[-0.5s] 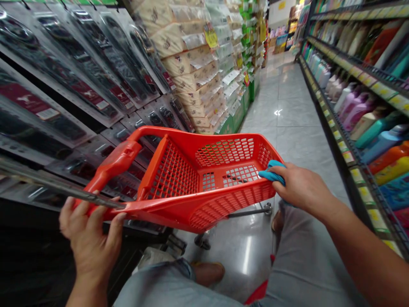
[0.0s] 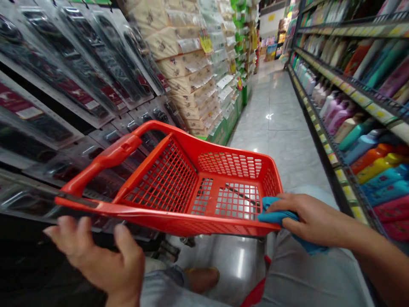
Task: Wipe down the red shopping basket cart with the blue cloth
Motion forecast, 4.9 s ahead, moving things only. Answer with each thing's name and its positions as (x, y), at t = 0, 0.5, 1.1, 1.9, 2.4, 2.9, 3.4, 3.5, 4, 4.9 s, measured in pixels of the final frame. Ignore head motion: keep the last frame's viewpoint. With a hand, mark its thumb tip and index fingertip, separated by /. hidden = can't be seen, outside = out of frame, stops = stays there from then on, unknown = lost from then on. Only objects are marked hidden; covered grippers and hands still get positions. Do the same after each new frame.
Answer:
red shopping basket cart: (201, 189) (198, 191) (207, 201) (210, 190) (209, 192) (201, 197) (194, 194) (195, 193) (200, 188) (204, 189)
blue cloth: (276, 213) (271, 213) (285, 243) (260, 237) (257, 227) (190, 161) (151, 147) (170, 138) (189, 126) (164, 161)
left hand: (135, 225)/(100, 213) (272, 249)/(263, 241) (282, 296)/(263, 303) (251, 265)/(247, 265) (269, 285)/(258, 278) (139, 157)/(143, 157) (142, 158)/(146, 154) (145, 159)/(149, 152) (145, 152)/(148, 153) (153, 145)/(151, 149)
right hand: (282, 220)/(269, 225) (275, 216)/(269, 220) (289, 250)/(284, 260) (273, 249)/(271, 252) (267, 235)/(265, 235) (193, 163)/(194, 163) (158, 153)/(152, 148) (169, 146)/(166, 140) (188, 134)/(187, 127) (172, 167)/(165, 159)

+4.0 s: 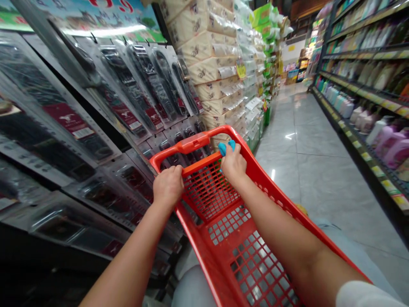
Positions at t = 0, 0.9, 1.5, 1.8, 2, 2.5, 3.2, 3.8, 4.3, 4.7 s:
red shopping basket cart: (236, 226) (241, 227) (243, 230) (244, 230) (244, 230) (246, 230) (242, 231) (244, 237) (244, 233) (241, 237)
blue cloth: (226, 148) (195, 184) (223, 170) (238, 174) (209, 192) (209, 204) (239, 200) (231, 218) (222, 235) (241, 213)
left hand: (180, 175)/(181, 174) (188, 167)/(184, 170) (188, 166)/(184, 169) (188, 167)/(184, 170) (188, 167)/(184, 170) (189, 167)/(186, 169) (195, 167)/(188, 169) (232, 220)/(232, 214) (228, 210)/(225, 206) (233, 226)/(228, 237)
right hand: (224, 157)/(223, 149) (202, 191)/(196, 182) (220, 182)/(219, 169) (232, 182)/(234, 173) (216, 200)/(213, 190) (216, 212)/(212, 202) (238, 209)/(238, 202) unknown

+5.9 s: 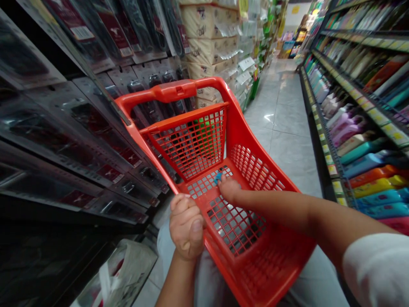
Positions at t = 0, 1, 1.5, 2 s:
blue cloth: (219, 178) (233, 225) (268, 235) hidden
right hand: (220, 193)/(217, 190) (242, 235)/(235, 232) (254, 243)/(248, 242) unknown

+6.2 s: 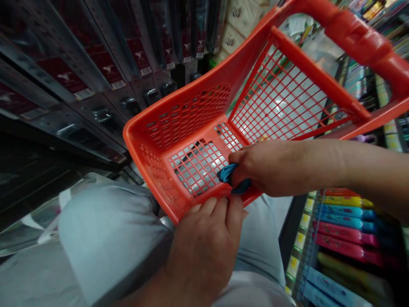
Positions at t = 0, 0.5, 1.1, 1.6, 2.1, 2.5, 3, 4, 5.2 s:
red shopping basket cart: (224, 136) (218, 140) (210, 140) (220, 135) (240, 130) (249, 131) (253, 136) (236, 123) (246, 123)
blue cloth: (231, 176) (240, 175) (248, 174) (286, 154) (307, 133) (335, 144) (341, 139) (267, 129) (228, 194)
left hand: (236, 216)/(239, 201) (250, 220)/(247, 219) (238, 222)/(239, 211) (238, 203)/(230, 205) (241, 202)/(230, 192) (243, 199)/(235, 181) (246, 202)/(242, 186) (238, 174)/(225, 162) (248, 173)/(227, 154)

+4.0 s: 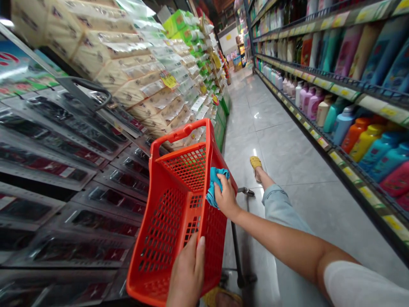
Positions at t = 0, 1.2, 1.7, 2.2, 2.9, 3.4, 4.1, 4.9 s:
red shopping basket cart: (185, 211) (190, 207) (191, 204) (193, 204) (188, 203) (188, 198) (188, 193) (188, 196)
blue cloth: (216, 185) (218, 255) (224, 248) (232, 265) (225, 211) (227, 187) (224, 178) (224, 193)
left hand: (202, 241)/(202, 233) (202, 238)/(202, 226) (202, 233)/(210, 239) (203, 234)/(208, 246) (209, 183)/(207, 186) (208, 185)/(207, 191) stops
right hand: (217, 178)/(216, 170) (221, 259)/(214, 248) (226, 256)/(219, 243) (231, 261)/(227, 248) (226, 210)/(222, 201) (226, 187)/(224, 180) (224, 182)/(222, 174) (225, 202)/(223, 192)

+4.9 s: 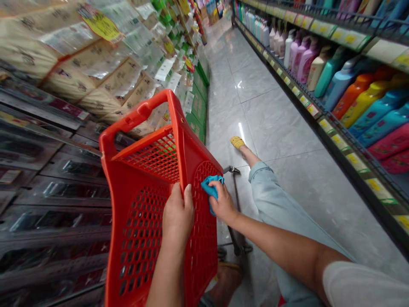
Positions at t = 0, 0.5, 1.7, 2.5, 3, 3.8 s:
red shopping basket cart: (163, 209) (164, 210) (168, 217) (166, 214) (160, 227) (167, 218)
blue cloth: (212, 188) (224, 187) (215, 172) (234, 160) (232, 144) (242, 210)
left hand: (188, 188)/(188, 194) (189, 188)/(189, 195) (199, 208)/(197, 214) (186, 219)/(187, 206) (204, 187)/(195, 169) (192, 167)/(199, 185)
right hand: (214, 197)/(210, 186) (224, 189)/(221, 181) (215, 177)/(210, 165) (232, 169)/(229, 156) (229, 153)/(224, 138) (242, 201)/(244, 193)

